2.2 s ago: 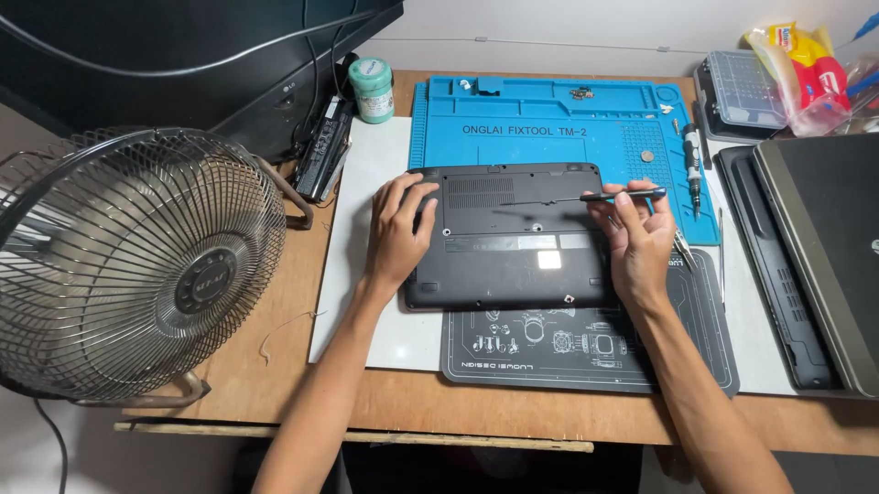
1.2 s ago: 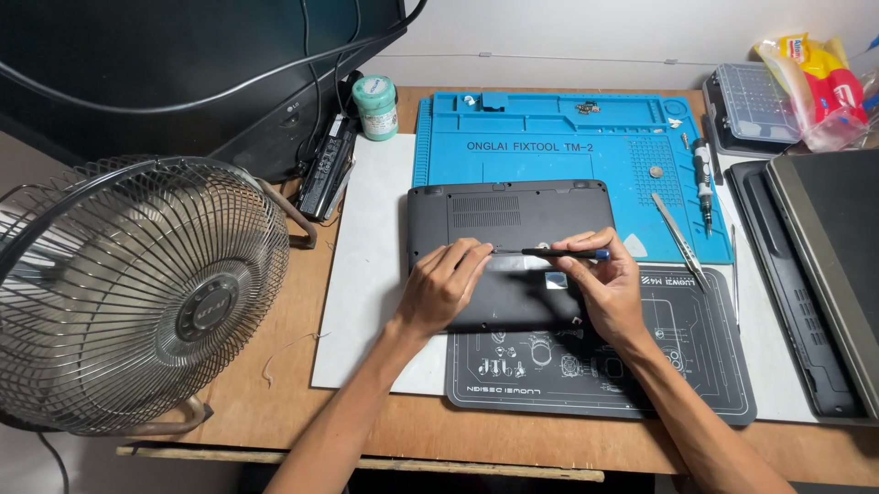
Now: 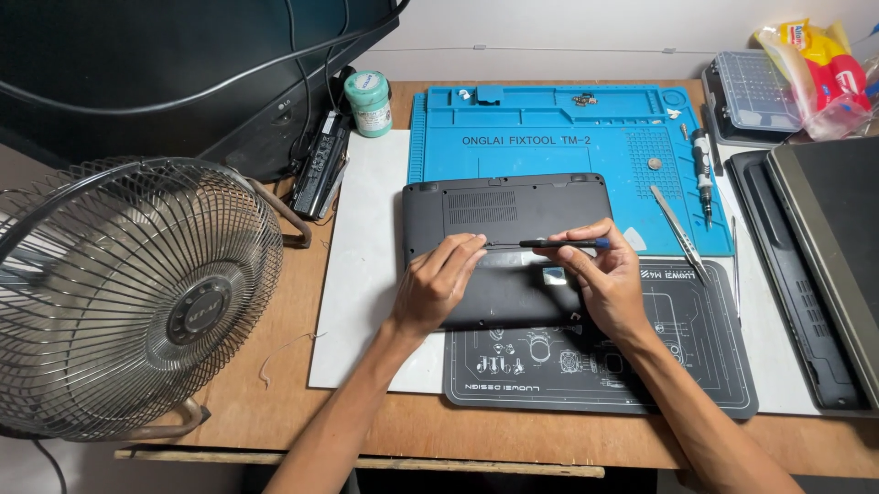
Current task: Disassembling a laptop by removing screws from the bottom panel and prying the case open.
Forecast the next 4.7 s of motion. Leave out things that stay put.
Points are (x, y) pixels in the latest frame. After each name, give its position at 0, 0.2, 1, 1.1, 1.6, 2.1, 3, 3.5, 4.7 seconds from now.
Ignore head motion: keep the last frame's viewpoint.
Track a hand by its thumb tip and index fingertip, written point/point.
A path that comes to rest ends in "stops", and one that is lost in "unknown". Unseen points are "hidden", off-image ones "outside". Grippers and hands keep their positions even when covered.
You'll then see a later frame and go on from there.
black precision screwdriver with blue cap: (544, 243) (557, 236) (432, 298) (425, 303) (412, 305) (413, 304) (412, 303) (405, 290) (417, 294)
left hand: (480, 251)/(487, 244) (460, 235)/(460, 223) (384, 200)/(420, 203) (384, 200)/(421, 204) (387, 197)/(421, 204) (387, 197)/(419, 204) (387, 198)/(420, 206) (386, 197)/(420, 204) (394, 199)/(424, 207)
right hand: (564, 247)/(573, 237) (581, 238)/(584, 228) (447, 298)/(462, 268) (437, 302)/(446, 278) (411, 310)/(415, 295) (405, 320)/(416, 294) (408, 313)/(420, 298) (403, 320)/(410, 292) (423, 301)/(420, 271)

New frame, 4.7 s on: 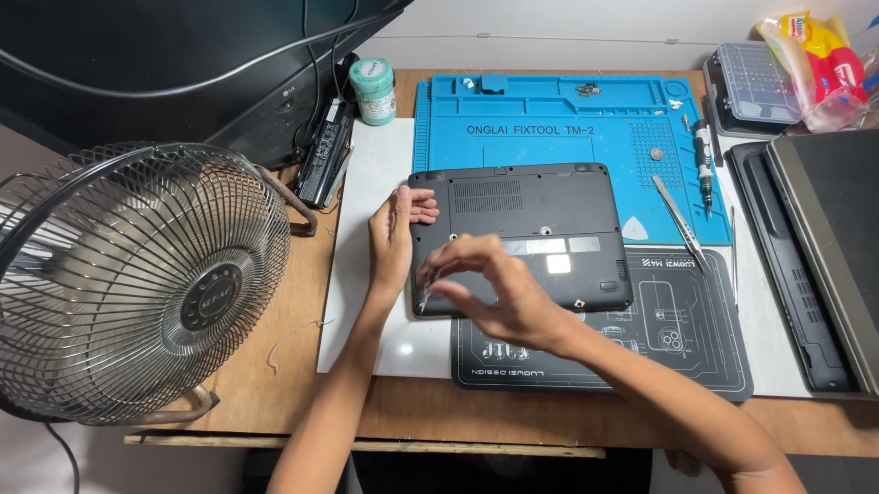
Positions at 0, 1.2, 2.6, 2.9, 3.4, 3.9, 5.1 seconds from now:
black precision screwdriver with blue cap: (430, 281) (567, 209) (567, 212) (615, 202) (672, 180) (682, 186) (683, 191)
left hand: (402, 188)/(430, 196) (481, 235)/(482, 223) (477, 229)/(476, 225) (495, 248)/(485, 219) (493, 249)/(484, 236) stops
right hand: (436, 288)/(434, 259) (605, 205)/(620, 191) (607, 208)/(631, 192) (652, 193)/(713, 185) (685, 172)/(714, 148) (699, 175)/(733, 157) (704, 180)/(742, 169)

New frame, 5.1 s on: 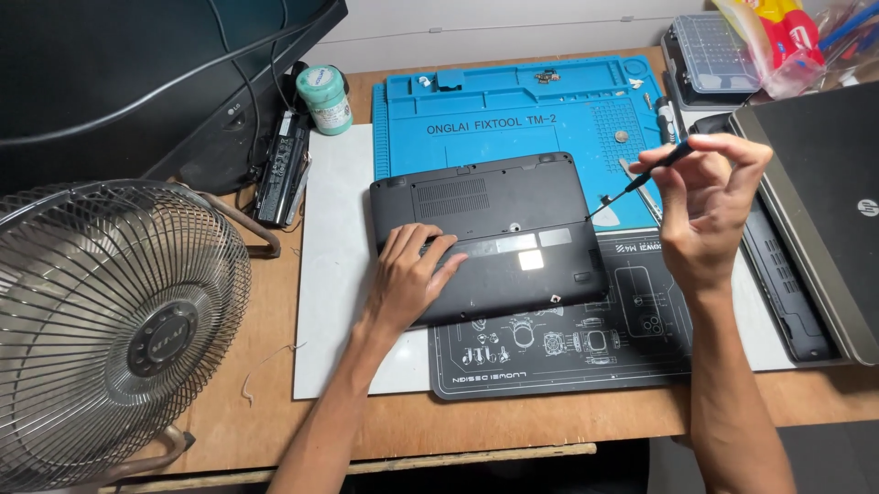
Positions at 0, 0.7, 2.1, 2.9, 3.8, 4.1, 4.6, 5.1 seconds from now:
black precision screwdriver with blue cap: (641, 178) (642, 188) (639, 186) (579, 261) (606, 280) (604, 283) (601, 283) (596, 285)
right hand: (662, 165)/(698, 151) (652, 171)/(717, 160) (654, 170)/(699, 160) (582, 254)/(608, 226) (642, 280)/(665, 269) (626, 296)/(657, 274) (634, 285)/(656, 268) (623, 289)/(646, 271)

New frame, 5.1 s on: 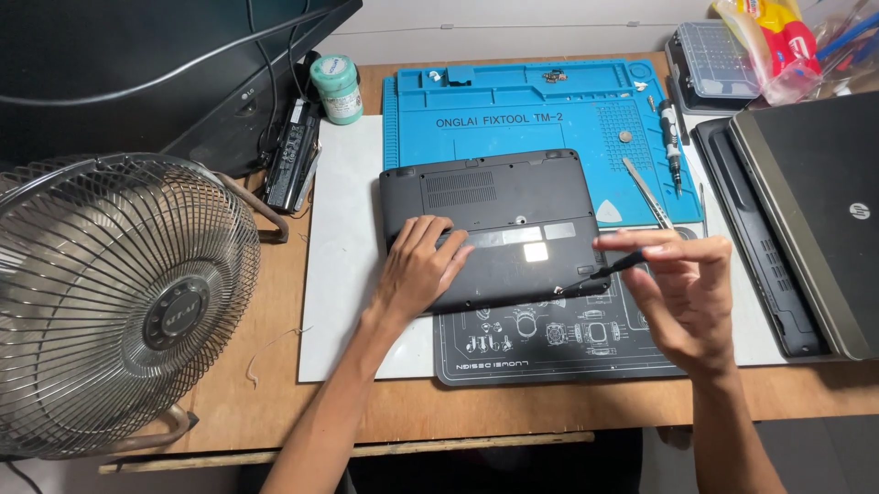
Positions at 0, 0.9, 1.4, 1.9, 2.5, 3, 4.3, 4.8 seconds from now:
black precision screwdriver with blue cap: (606, 272) (607, 270) (624, 263) (592, 190) (421, 140) (415, 122) (430, 112) (427, 117)
left hand: (469, 247)/(461, 237) (468, 246)/(460, 238) (470, 247)/(461, 239) (427, 216)/(425, 212) (420, 218)/(418, 197) (420, 218)/(418, 197) (388, 120)/(401, 131) (392, 122)/(403, 132)
right hand: (630, 277)/(655, 258) (618, 276)/(662, 254) (644, 262)/(696, 240) (610, 179)/(677, 162) (431, 124)/(445, 103) (414, 102)/(420, 80) (420, 101)/(440, 70) (421, 103)/(428, 70)

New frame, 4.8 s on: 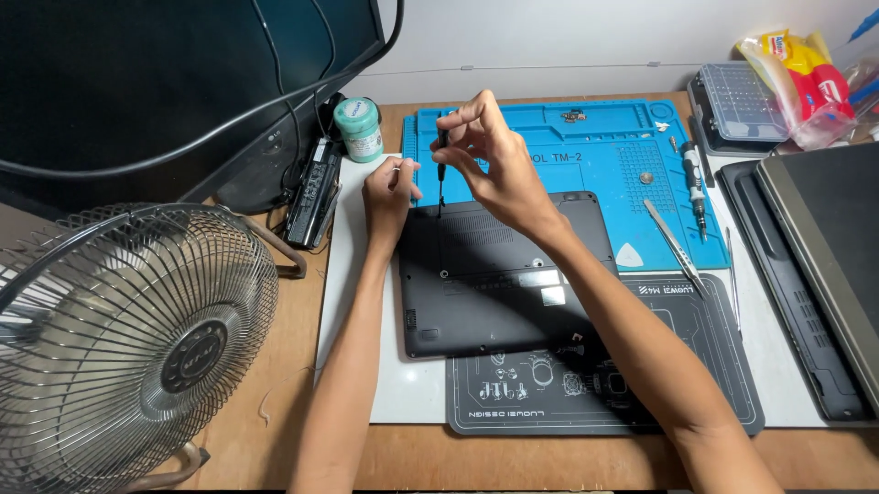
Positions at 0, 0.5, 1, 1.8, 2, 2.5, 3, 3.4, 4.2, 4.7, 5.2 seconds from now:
black precision screwdriver with blue cap: (441, 167) (473, 145) (641, 148) stops
right hand: (436, 154)/(442, 124) (472, 135)/(489, 87) (660, 133)/(690, 106) (651, 125)/(690, 99) (638, 132)/(692, 99) (637, 123)/(679, 102) (642, 116)/(694, 108) (629, 128)/(682, 110) (663, 116)/(686, 100) (661, 115)/(689, 100) (651, 118)/(689, 102)

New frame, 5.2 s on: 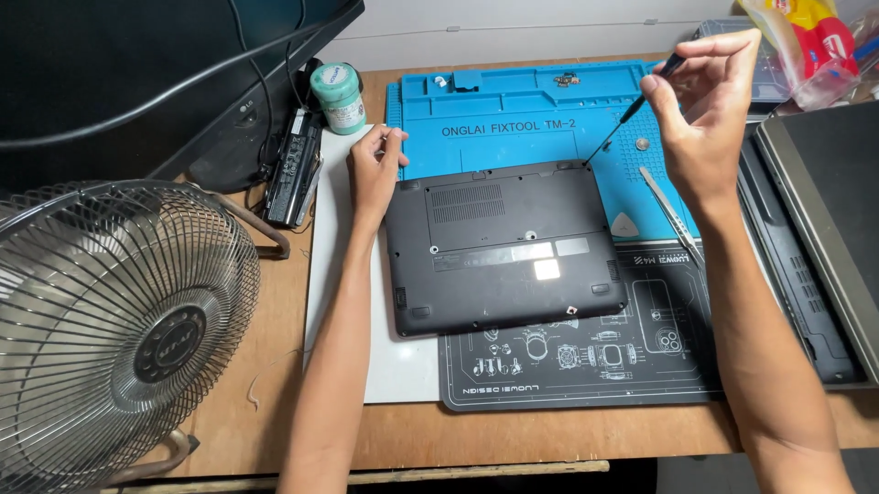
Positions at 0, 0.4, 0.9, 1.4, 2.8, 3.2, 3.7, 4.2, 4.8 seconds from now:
black precision screwdriver with blue cap: (633, 110) (630, 107) (630, 105) (626, 104) (429, 208) (430, 221) (420, 217) (423, 220) (430, 220)
right hand: (649, 73)/(690, 54) (661, 76)/(685, 56) (655, 78)/(681, 54) (642, 80)/(678, 49) (441, 204)/(452, 168) (436, 214)/(447, 181) (423, 209)/(428, 189) (421, 213)/(428, 189) (433, 210)/(443, 185)

